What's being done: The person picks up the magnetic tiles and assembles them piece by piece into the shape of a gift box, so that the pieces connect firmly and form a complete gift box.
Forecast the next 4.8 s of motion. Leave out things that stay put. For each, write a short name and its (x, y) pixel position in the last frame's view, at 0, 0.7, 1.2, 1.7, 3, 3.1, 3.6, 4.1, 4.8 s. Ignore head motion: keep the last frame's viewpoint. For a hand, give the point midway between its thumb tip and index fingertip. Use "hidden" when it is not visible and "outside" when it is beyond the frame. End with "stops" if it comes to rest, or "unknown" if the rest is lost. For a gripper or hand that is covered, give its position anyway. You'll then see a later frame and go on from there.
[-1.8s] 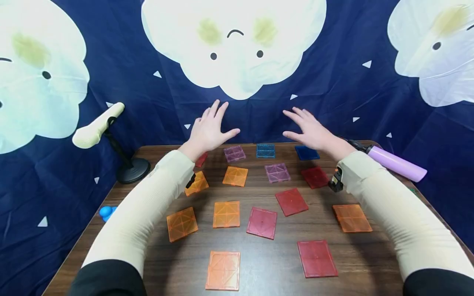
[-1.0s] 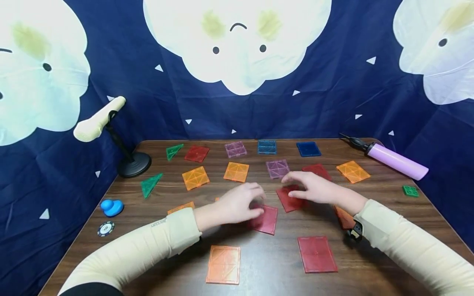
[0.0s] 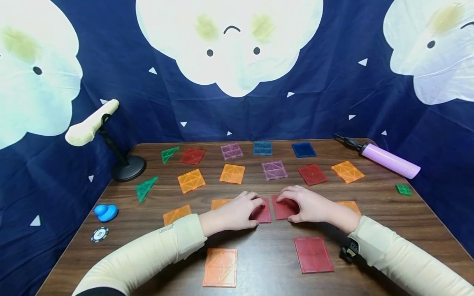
purple square magnetic tile: (274, 170) (274, 170) (273, 171) (276, 178) (276, 184) stops
orange square magnetic tile: (233, 173) (233, 173) (233, 173) (233, 173) (233, 173) (235, 174) (247, 181) (256, 185) (254, 185)
left hand: (256, 214) (256, 213) (256, 214) (256, 213) (229, 180) (227, 181) (240, 188) (249, 197) (256, 207)
right hand: (277, 211) (271, 185) (262, 172) (265, 180) (274, 208) (275, 209) (274, 208) (273, 207) (297, 176)

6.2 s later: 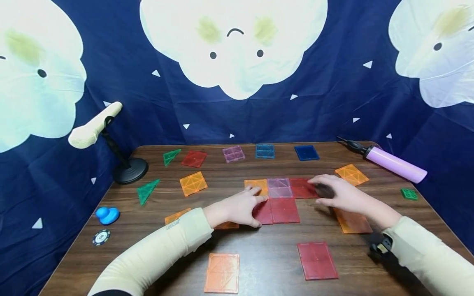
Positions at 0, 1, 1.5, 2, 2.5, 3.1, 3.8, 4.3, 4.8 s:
orange square magnetic tile: (353, 221) (322, 217) (308, 211) stops
orange square magnetic tile: (227, 225) (227, 225) (227, 225) (227, 225) (230, 213) (237, 212) stops
orange square magnetic tile: (193, 183) (193, 183) (193, 183) (193, 183) (193, 183) (193, 183) (212, 182) (236, 189) (233, 187)
right hand: (307, 193) (311, 219) (298, 214) stops

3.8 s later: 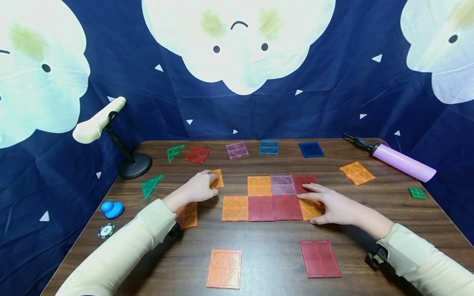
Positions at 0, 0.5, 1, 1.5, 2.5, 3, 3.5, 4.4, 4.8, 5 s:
orange square magnetic tile: (214, 178) (237, 186) (230, 185) stops
light blue square magnetic tile: (269, 147) (269, 147) (269, 147) (269, 147) (272, 152) (277, 163) (277, 168) (273, 165) stops
purple square magnetic tile: (237, 150) (237, 150) (237, 150) (237, 150) (237, 150) (237, 150) (237, 150) (240, 150) (249, 159) (250, 162)
left hand: (211, 183) (231, 194) (245, 209) (244, 209) (244, 210) (244, 210) (244, 210) (237, 155) (246, 166) (246, 169)
right hand: (297, 209) (297, 209) (294, 197) (273, 159) (267, 158) (274, 171) (275, 179) (301, 208) (294, 207) (292, 206)

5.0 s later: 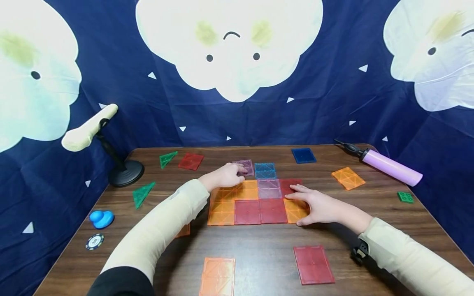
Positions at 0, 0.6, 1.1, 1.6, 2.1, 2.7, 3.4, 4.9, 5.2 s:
red square magnetic tile: (313, 265) (313, 265) (313, 265) (281, 246) (273, 237) (275, 234) stops
orange square magnetic tile: (218, 277) (218, 277) (218, 277) (218, 277) (218, 277) (218, 277) (238, 253) (256, 240) (258, 241)
left hand: (240, 175) (239, 191) (227, 213) stops
right hand: (285, 211) (286, 213) (306, 263) (276, 249) (268, 240) (236, 286) (245, 273) (295, 193) (296, 191)

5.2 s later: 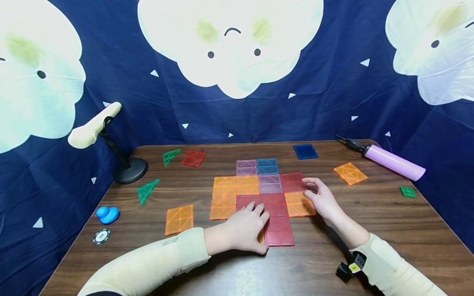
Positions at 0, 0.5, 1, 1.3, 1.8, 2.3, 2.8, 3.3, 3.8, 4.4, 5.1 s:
red square magnetic tile: (248, 201) (248, 201) (248, 201) (248, 201) (248, 201) (248, 201) (248, 201) (248, 201) (248, 201) (247, 198) (240, 184)
red square magnetic tile: (275, 205) (275, 205) (275, 205) (275, 205) (275, 205) (275, 205) (275, 205) (275, 205) (275, 205) (271, 198) (248, 201)
purple square magnetic tile: (270, 183) (270, 183) (270, 183) (270, 183) (270, 183) (270, 183) (270, 183) (270, 183) (270, 183) (271, 184) (270, 193)
orange square magnetic tile: (247, 185) (247, 185) (247, 185) (247, 185) (247, 185) (247, 185) (247, 185) (247, 185) (247, 185) (248, 184) (262, 180)
red square magnetic tile: (293, 182) (292, 177) (287, 175) (285, 175) (283, 174) (283, 174) (283, 173) (283, 173) (283, 173) (284, 174) (280, 203)
orange square magnetic tile: (299, 204) (297, 200) (293, 199) (291, 197) (289, 195) (289, 195) (290, 194) (290, 194) (290, 194) (289, 195) (254, 213)
orange square magnetic tile: (223, 207) (223, 207) (223, 207) (223, 207) (223, 207) (223, 206) (223, 204) (231, 199) (234, 197) (233, 191) (237, 170)
orange square magnetic tile: (224, 186) (224, 186) (224, 186) (224, 186) (224, 186) (224, 185) (225, 182) (232, 176) (235, 175) (236, 171) (257, 164)
light blue square magnetic tile: (267, 166) (267, 166) (267, 166) (267, 166) (267, 166) (267, 166) (267, 166) (267, 166) (267, 166) (269, 166) (292, 187)
purple square magnetic tile: (247, 167) (247, 167) (247, 167) (247, 167) (247, 167) (247, 167) (247, 167) (247, 167) (247, 167) (249, 166) (281, 173)
red square magnetic tile: (279, 231) (280, 227) (280, 215) (280, 213) (278, 212) (278, 212) (278, 212) (278, 212) (278, 212) (275, 212) (234, 206)
orange square magnetic tile: (261, 236) (260, 229) hidden hidden hidden (249, 213) (249, 213) (249, 213) (249, 213) (247, 211) (227, 183)
left hand: (261, 234) (264, 229) (267, 219) (263, 211) (261, 201) (207, 183) (208, 181) (224, 181) (228, 188) (228, 194) (221, 167)
right hand: (298, 187) (297, 177) (288, 175) (284, 177) (280, 178) (281, 179) (281, 179) (281, 178) (284, 173) (278, 166) (290, 195)

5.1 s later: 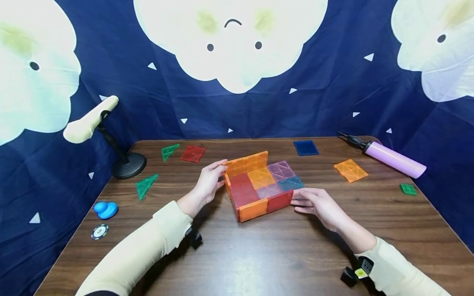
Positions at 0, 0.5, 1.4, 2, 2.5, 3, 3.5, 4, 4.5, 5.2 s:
red square magnetic tile: (280, 201) (273, 211) stops
orange square magnetic tile: (253, 210) (243, 212) stops
light blue square magnetic tile: (292, 184) (294, 203) (293, 199) (287, 193) stops
purple square magnetic tile: (281, 170) (288, 181) (286, 176) (281, 172) (281, 172) (281, 172) (281, 172) (281, 172) hidden hidden
dark blue square magnetic tile: (306, 148) (306, 148) (306, 148) (306, 148) (304, 148) (304, 165) (304, 167) (274, 151) (240, 167) (240, 170)
left hand: (220, 164) (221, 162) (221, 183) stops
right hand: (289, 192) (292, 190) (291, 179) (283, 169) (297, 153) (297, 174) (297, 169) (264, 154) (230, 169) (230, 173)

